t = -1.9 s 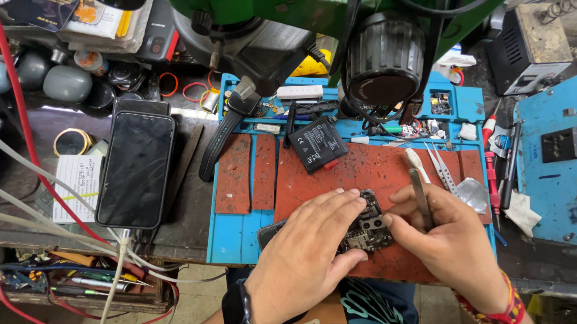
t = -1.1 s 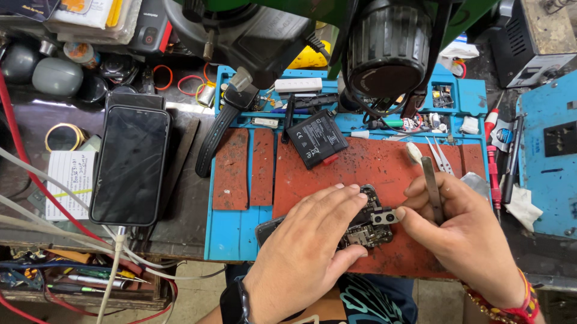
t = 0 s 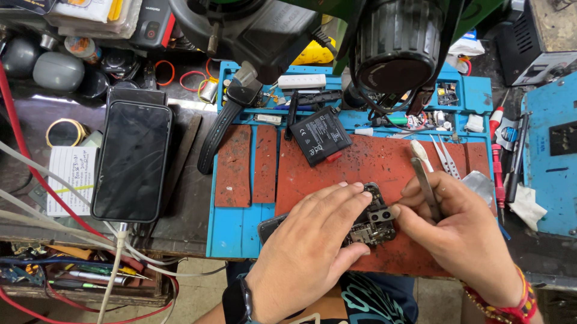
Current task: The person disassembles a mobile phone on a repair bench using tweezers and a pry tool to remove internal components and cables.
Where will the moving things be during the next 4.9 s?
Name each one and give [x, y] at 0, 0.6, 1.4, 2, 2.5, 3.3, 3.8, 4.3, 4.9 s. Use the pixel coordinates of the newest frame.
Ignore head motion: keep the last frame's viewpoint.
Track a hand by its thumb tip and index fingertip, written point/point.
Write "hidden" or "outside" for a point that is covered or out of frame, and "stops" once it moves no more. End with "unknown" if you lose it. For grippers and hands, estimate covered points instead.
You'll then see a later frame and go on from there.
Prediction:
opened black smartphone: [326, 224] [325, 223] [326, 226] [327, 229] [327, 232] [361, 218] [355, 225] [357, 228] [363, 230]
phone motherboard with camera lenses: [371, 219] [368, 218] [364, 218] [364, 221] [364, 224] [375, 224] [385, 237] [386, 243] [392, 241]
flat metal tweezers: [426, 190] [413, 198] [406, 199] [401, 191] [401, 188] [421, 225] [437, 256] [444, 267] [460, 277]
left hand: [365, 255]/[366, 193] [364, 255]/[367, 193] [354, 228]/[355, 185] [355, 216]/[360, 173] [355, 219]/[365, 171] [369, 250]/[354, 192] [373, 253]/[370, 224] [372, 260]/[366, 233] [373, 256]/[371, 230]
right hand: [397, 210]/[407, 204] [382, 216]/[390, 209] [380, 216]/[380, 200] [375, 213]/[379, 191] [375, 215]/[385, 194] [390, 234]/[409, 215] [397, 248]/[422, 234] [396, 252]/[427, 237] [400, 247]/[445, 228]

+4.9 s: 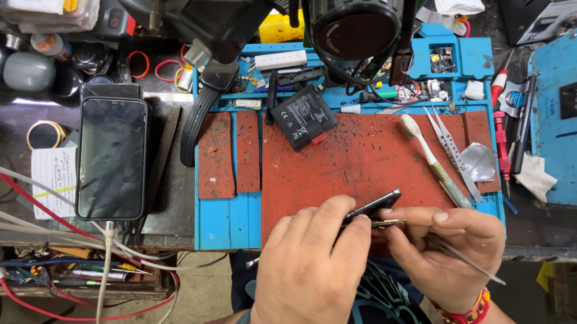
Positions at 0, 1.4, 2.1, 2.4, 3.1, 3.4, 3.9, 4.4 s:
opened black smartphone: [352, 214] [351, 210] [356, 210] [350, 201] [351, 205] [350, 206] [345, 199] [345, 200]
phone motherboard with camera lenses: [385, 223] [383, 219] [385, 221] [378, 213] [381, 215] [381, 215] [375, 212] [374, 212]
flat metal tweezers: [460, 257] [420, 236] [426, 236] [409, 234] [420, 225] [423, 230] [413, 237] [417, 232]
left hand: [363, 241]/[360, 214] [358, 242]/[362, 207] [363, 241]/[364, 208] [354, 231]/[357, 202] [355, 238]/[359, 208] [356, 235]/[357, 208] [351, 231]/[353, 203] [352, 233]/[352, 205]
right hand: [396, 228]/[443, 206] [382, 233]/[414, 192] [387, 234]/[416, 201] [379, 230]/[409, 195] [381, 226]/[409, 191] [380, 227]/[416, 197] [378, 226]/[415, 199] [376, 223]/[416, 201]

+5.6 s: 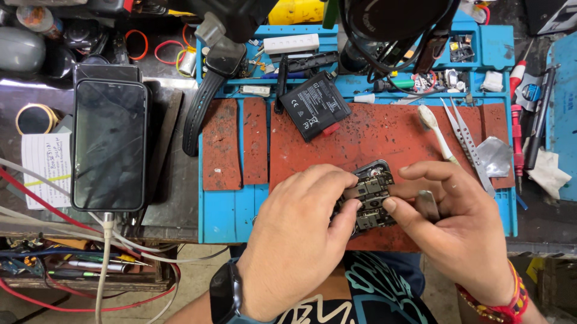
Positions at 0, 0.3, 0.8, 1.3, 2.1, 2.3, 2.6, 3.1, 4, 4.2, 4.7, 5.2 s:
opened black smartphone: [343, 203] [341, 205] [345, 206] [365, 206] [373, 211] [369, 206] [370, 207] [372, 204] [346, 211] [349, 215] [370, 220] [368, 240]
phone motherboard with camera lenses: [371, 202] [371, 202] [376, 207] [387, 220] [392, 223] [389, 219] [392, 219] [391, 219] [375, 207] [374, 206] [388, 190] [385, 206]
flat metal tweezers: [427, 206] [436, 205] [423, 224] [432, 237] [441, 243] [432, 232] [434, 219] [429, 216] [445, 205] [454, 199] [467, 191] [450, 188]
left hand: [354, 206]/[349, 183] [352, 211]/[350, 182] [358, 218]/[355, 198] [365, 231]/[362, 221] [371, 242]/[364, 231] [368, 236]/[361, 230] [370, 240]/[364, 229] [369, 241]/[365, 226] [355, 214]/[353, 197] [353, 207]/[353, 171] [359, 202]/[363, 167] [377, 202]/[388, 200]
right hand: [395, 206]/[407, 174] [395, 205]/[407, 179] [397, 217]/[408, 188] [386, 231]/[394, 205] [392, 230]/[400, 209] [390, 226]/[398, 206] [391, 226]/[399, 208] [389, 228]/[398, 208] [406, 204]/[405, 182] [415, 200]/[415, 183] [426, 194]/[417, 171] [417, 199]/[405, 178]

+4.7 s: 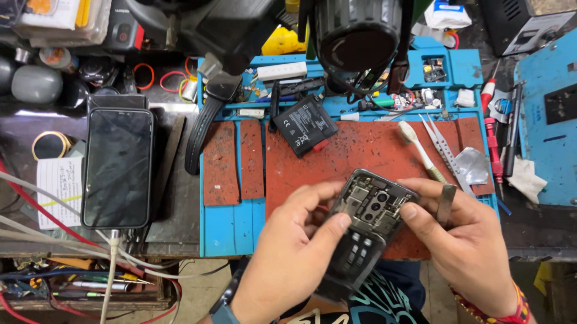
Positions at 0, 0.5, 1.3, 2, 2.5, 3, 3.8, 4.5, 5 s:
opened black smartphone: [359, 236] [358, 255] [360, 259] [359, 261] [359, 260] [359, 259] [360, 260] [346, 267] [340, 272]
phone motherboard with camera lenses: [373, 207] [372, 222] [372, 228] [373, 230] [373, 230] [373, 230] [373, 232] [366, 233] [366, 238]
flat metal tweezers: [445, 205] [432, 203] [416, 210] [418, 212] [419, 213] [420, 213] [434, 209] [415, 254] [403, 275]
left hand: [345, 219]/[349, 187] [362, 219]/[373, 216] [364, 229]/[374, 218] [362, 232]/[372, 219] [364, 230]/[372, 218] [364, 231]/[371, 219] [362, 229]/[371, 220] [355, 222]/[371, 217] [356, 226]/[372, 222]
right hand: [409, 210]/[400, 189] [402, 215]/[391, 196] [389, 227]/[386, 209] [390, 231]/[387, 210] [388, 232]/[389, 212] [390, 232]/[385, 212] [393, 234]/[382, 209] [401, 243]/[394, 220] [394, 248]/[388, 229]

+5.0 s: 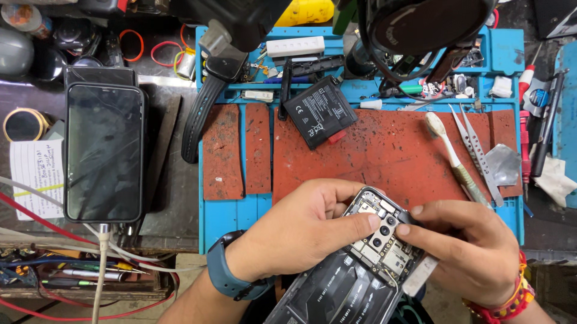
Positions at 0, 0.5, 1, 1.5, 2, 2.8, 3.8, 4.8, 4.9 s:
opened black smartphone: [352, 270] [347, 273] [343, 274] [343, 276] [340, 279] [342, 279] [343, 275] [341, 268] [341, 268]
phone motherboard with camera lenses: [382, 234] [383, 238] [383, 238] [384, 240] [383, 243] [385, 243] [387, 238] [393, 242] [393, 241]
flat metal tweezers: [420, 274] [428, 283] [434, 280] [421, 291] [423, 300] [433, 298] [439, 287] [445, 290] [445, 290]
left hand: [375, 224]/[393, 219] [377, 225]/[393, 221] [376, 224]/[394, 225] [377, 226]/[394, 225] [376, 227]/[396, 230] [379, 227]/[400, 231] [379, 222]/[400, 227] [330, 180]/[372, 242] [329, 179]/[372, 240]
right hand: [409, 244]/[407, 226] [408, 245]/[410, 230] [411, 248]/[407, 230] [411, 246]/[405, 236] [408, 255]/[406, 236] [411, 261]/[408, 237] [419, 249]/[411, 229] [412, 255]/[417, 230] [412, 255]/[416, 230]

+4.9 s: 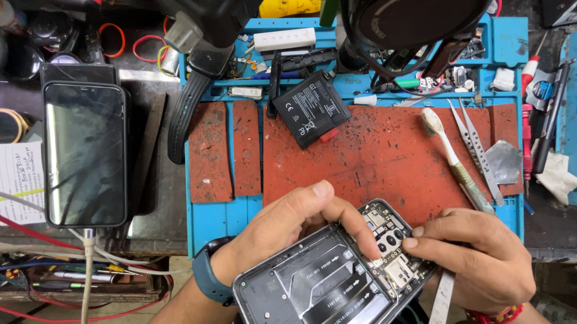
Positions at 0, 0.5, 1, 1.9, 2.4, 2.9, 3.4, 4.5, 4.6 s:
opened black smartphone: [335, 274] [332, 276] [333, 279] [333, 277] [333, 276] [332, 279] [332, 279] [353, 200] [339, 204]
phone motherboard with camera lenses: [389, 247] [388, 251] [387, 253] [388, 251] [387, 250] [388, 253] [390, 253] [400, 217] [392, 223]
flat metal tweezers: [444, 297] [438, 303] [431, 307] [442, 307] [437, 304] [438, 306] [448, 306] [436, 298] [417, 304]
left hand: [323, 181]/[368, 246] [325, 183]/[367, 248] [330, 186]/[369, 255] [330, 183]/[368, 249] [332, 184]/[366, 248] [330, 185]/[366, 249] [329, 187]/[365, 249] [298, 244]/[330, 158] [382, 302]/[331, 159]
right hand: [410, 259]/[414, 234] [421, 260]/[414, 239] [417, 269]/[411, 242] [404, 276]/[409, 241] [402, 270]/[408, 239] [413, 268]/[411, 242] [409, 279]/[408, 241] [399, 242]/[423, 225] [396, 248]/[415, 231]

